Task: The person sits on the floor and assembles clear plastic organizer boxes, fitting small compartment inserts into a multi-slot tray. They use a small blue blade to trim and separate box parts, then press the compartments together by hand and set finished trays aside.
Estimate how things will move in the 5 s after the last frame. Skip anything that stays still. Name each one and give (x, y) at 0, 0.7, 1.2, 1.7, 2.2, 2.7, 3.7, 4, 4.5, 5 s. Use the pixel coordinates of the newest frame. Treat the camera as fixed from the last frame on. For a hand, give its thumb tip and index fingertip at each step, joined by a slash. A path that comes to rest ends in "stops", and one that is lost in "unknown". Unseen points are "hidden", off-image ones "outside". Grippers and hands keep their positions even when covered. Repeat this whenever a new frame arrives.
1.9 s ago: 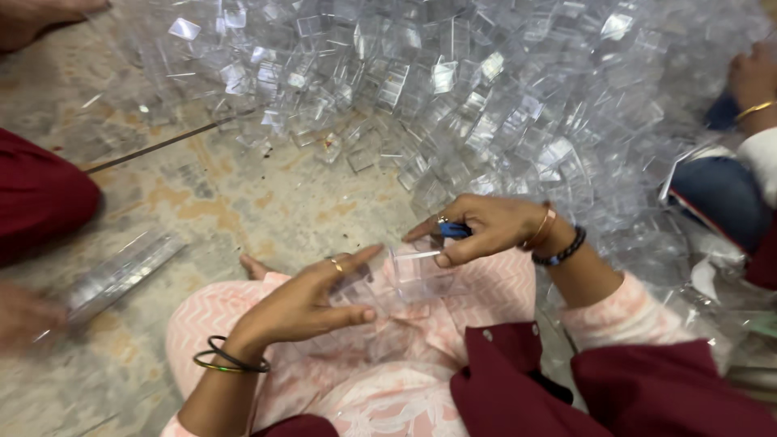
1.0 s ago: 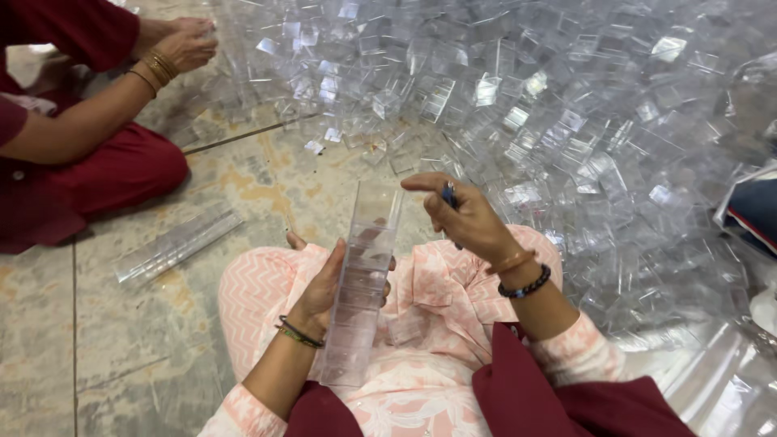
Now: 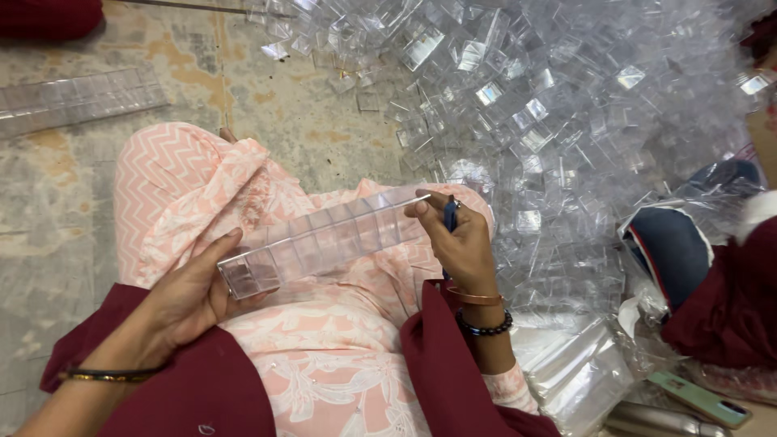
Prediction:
blue utility knife: (450, 217) (438, 232) (415, 225) (402, 213) (403, 208) (429, 153) (480, 130) (492, 148) (455, 192) (408, 126)
long clear multi-compartment tray: (325, 243) (330, 243) (334, 230) (336, 225) (339, 222) (321, 209) (255, 185) (295, 199) (327, 193) (300, 200)
small clear compartment insert: hidden hidden hidden hidden hidden hidden (451, 123) (449, 147) (416, 202) (357, 145)
left hand: (229, 237)/(258, 247) (243, 235)/(266, 256) (244, 231)/(266, 251) (249, 234)/(270, 245) (249, 226)/(287, 239) (286, 225)/(307, 239) (248, 192)/(250, 180) (286, 218)/(286, 171) (271, 229)/(259, 153) (268, 222)/(283, 211)
right hand: (424, 205)/(418, 197) (412, 221)/(417, 207) (380, 224)/(421, 185) (354, 239)/(424, 170) (355, 231)/(419, 166) (407, 131)/(404, 140) (462, 121)/(459, 128) (458, 140)/(451, 134) (418, 181)/(418, 174) (382, 126)/(376, 119)

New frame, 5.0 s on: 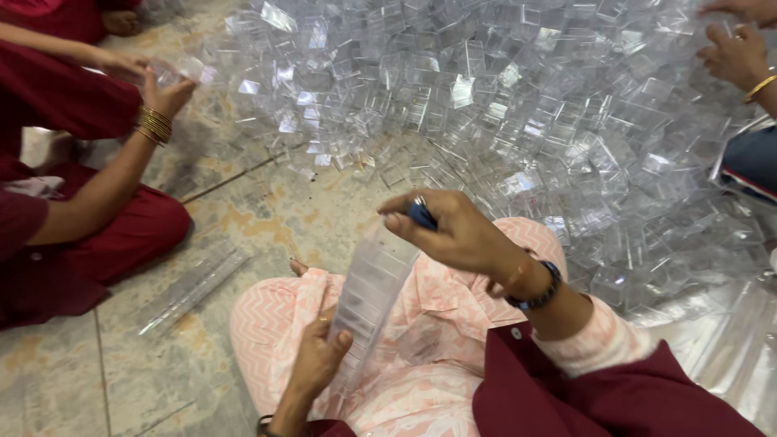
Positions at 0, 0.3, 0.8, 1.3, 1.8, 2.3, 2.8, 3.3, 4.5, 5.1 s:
blue utility knife: (421, 215) (406, 224) (453, 237) (463, 244) (444, 250) (437, 264) (420, 369) (417, 210) (286, 253) (246, 301)
long clear multi-compartment tray: (364, 310) (359, 313) (375, 310) (382, 307) (382, 294) (390, 272) (392, 249) (349, 249) (243, 311) (201, 342)
small clear compartment insert: (391, 240) (358, 226) (407, 234) hidden hidden hidden hidden hidden hidden hidden
left hand: (348, 334)/(358, 314) (332, 311)/(387, 323) (359, 386)/(341, 354) (317, 352)/(333, 341) (314, 353)/(333, 338) (319, 341)/(335, 322) (318, 334)/(332, 313) (275, 331)/(286, 312) (192, 369)/(181, 368) (171, 333)/(112, 353)
right hand: (399, 228)/(393, 220) (381, 204)/(354, 207) (424, 231)/(412, 218) (438, 245)/(447, 228) (413, 271)/(444, 221) (399, 286)/(428, 213) (383, 356)/(379, 337) (388, 209)/(382, 192) (272, 264)/(277, 260) (240, 319)/(245, 306)

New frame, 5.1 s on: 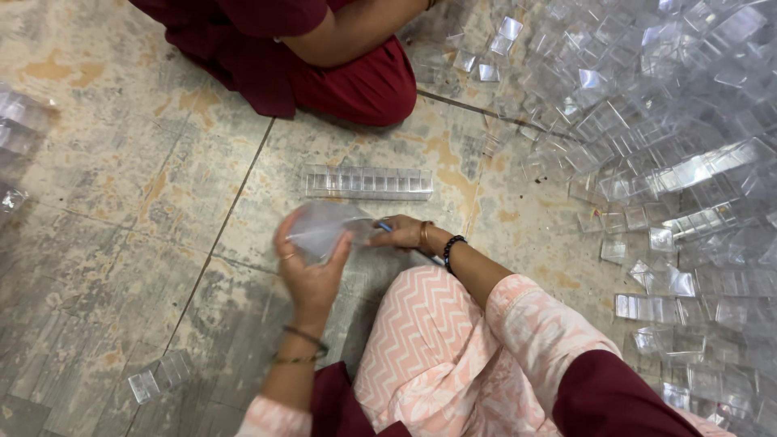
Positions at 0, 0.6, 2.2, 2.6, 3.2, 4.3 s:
blue utility knife: (386, 227) (445, 212) (495, 214) (722, 357) (706, 372) outside
long clear multi-compartment tray: (328, 228) (403, 208) (364, 205) stops
left hand: (348, 237)/(296, 211) (395, 245)/(358, 205) (281, 204)/(268, 192) unknown
right hand: (373, 242)/(377, 226) (413, 217)/(433, 177) (477, 208)/(490, 199) (703, 347)/(706, 354) (698, 375)/(714, 373) outside

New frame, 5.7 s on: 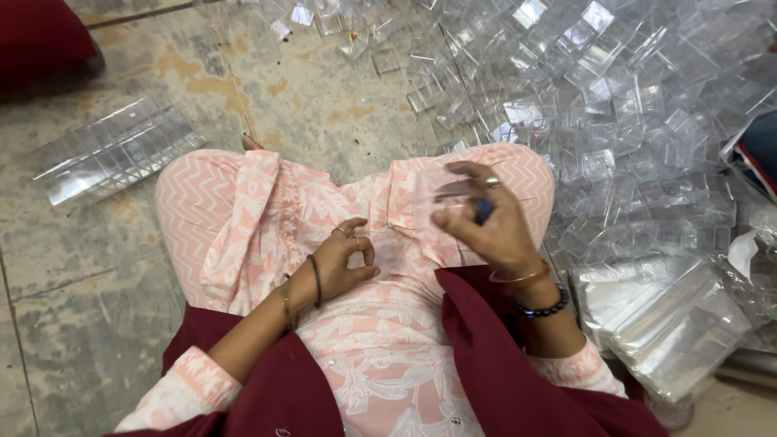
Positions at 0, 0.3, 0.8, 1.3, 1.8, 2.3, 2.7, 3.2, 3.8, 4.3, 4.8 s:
blue utility knife: (482, 212) (428, 233) (416, 216) (416, 237) (433, 166) (478, 76) (397, 123) (435, 119) (474, 126) (480, 132) (442, 136)
small clear plastic box: (386, 252) (348, 252) (361, 257) (343, 257) (315, 140) hidden hidden hidden hidden (327, 155) (327, 155)
small clear plastic box: (439, 200) (388, 238) (374, 223) (375, 241) hidden hidden hidden hidden hidden hidden hidden
small clear plastic box: hidden hidden hidden hidden hidden hidden (371, 138) (330, 164) (325, 161) (336, 171) (374, 178)
clear plastic box cover: hidden hidden hidden hidden hidden hidden hidden hidden hidden (453, 90) (421, 175)
left hand: (378, 275)/(369, 261) (368, 285)/(349, 217) (371, 287)/(348, 212) (373, 294)/(351, 215) (340, 152)/(313, 110) (359, 146)/(330, 126) (371, 129)/(358, 127) (323, 148)/(331, 155) (324, 141)/(330, 143) (350, 151)/(353, 143) (393, 191)/(396, 148)
right hand: (433, 220)/(443, 174) (392, 265)/(384, 213) (374, 243)/(380, 201) (371, 269)/(376, 222) (397, 178)/(414, 138) (455, 83)/(476, 82) (386, 116)/(383, 120) (401, 108)/(410, 94) (447, 125)/(447, 101) (466, 64)/(442, 93) (415, 150)/(411, 156)

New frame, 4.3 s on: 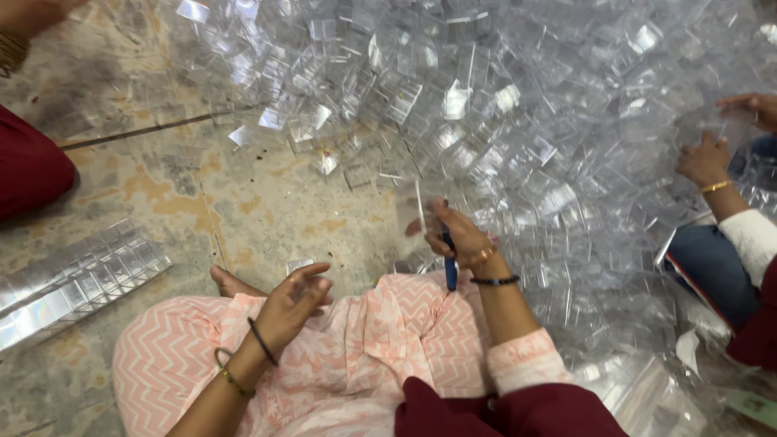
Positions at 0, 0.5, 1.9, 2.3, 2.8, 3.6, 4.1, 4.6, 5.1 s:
blue utility knife: (449, 257) (416, 281) (385, 336) (434, 325) (397, 352) (390, 336) (412, 336) (373, 348) (433, 328)
small clear plastic box: (311, 301) (351, 328) (324, 331) (318, 346) (326, 351) (321, 386) (316, 371) (315, 376) (303, 343)
clear plastic box cover: (421, 218) (397, 320) (350, 328) (391, 310) (354, 343) (345, 335) (376, 316) (336, 352) (417, 286)
left hand: (325, 284)/(327, 268) (370, 346)/(372, 290) (344, 342)/(337, 315) (329, 358)/(324, 319) (337, 375)/(332, 312) (305, 335)/(353, 349) (300, 322)/(354, 348) (286, 319)/(340, 324) (280, 315)/(316, 309)
right hand: (433, 200)/(411, 216) (390, 300)/(386, 296) (358, 336)/(361, 349) (410, 300)/(415, 324) (365, 343)/(374, 362) (356, 365)/(342, 305) (380, 321)/(363, 294) (339, 380)/(337, 325) (424, 292)/(409, 272)

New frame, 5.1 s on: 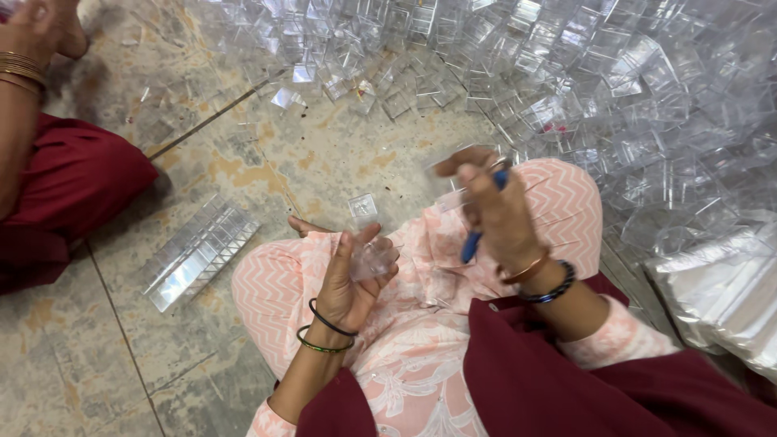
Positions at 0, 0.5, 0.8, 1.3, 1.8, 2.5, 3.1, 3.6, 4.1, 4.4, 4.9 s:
blue utility knife: (484, 215) (445, 220) (439, 218) (446, 236) (475, 227) (501, 202) (520, 195) (516, 193) (509, 197) (563, 190) (544, 219)
small clear plastic box: (370, 259) (374, 266) (383, 266) (373, 256) (355, 265) (290, 222) (363, 206) (366, 211) (366, 206) stops
clear plastic box cover: (459, 177) (395, 221) (402, 227) (405, 226) (441, 200) (480, 162) (500, 154) (495, 153) (488, 162) (548, 142) (521, 179)
left hand: (343, 236)/(376, 229) (341, 230)/(388, 242) (354, 236)/(398, 246) (393, 267)/(365, 221) (384, 267)/(339, 232) (315, 208)/(294, 201) (367, 203)/(349, 199) (368, 199)/(347, 204) (385, 184)/(348, 189) (416, 245)/(399, 222) (416, 265)/(423, 257)
right hand: (464, 177)/(451, 168) (410, 235)/(401, 193) (402, 238)/(399, 202) (408, 220)/(405, 201) (460, 190)/(446, 173) (492, 153)/(479, 148) (513, 144)/(500, 145) (511, 143)/(497, 146) (499, 151)/(486, 151) (561, 142)/(546, 138) (527, 176)/(519, 166)

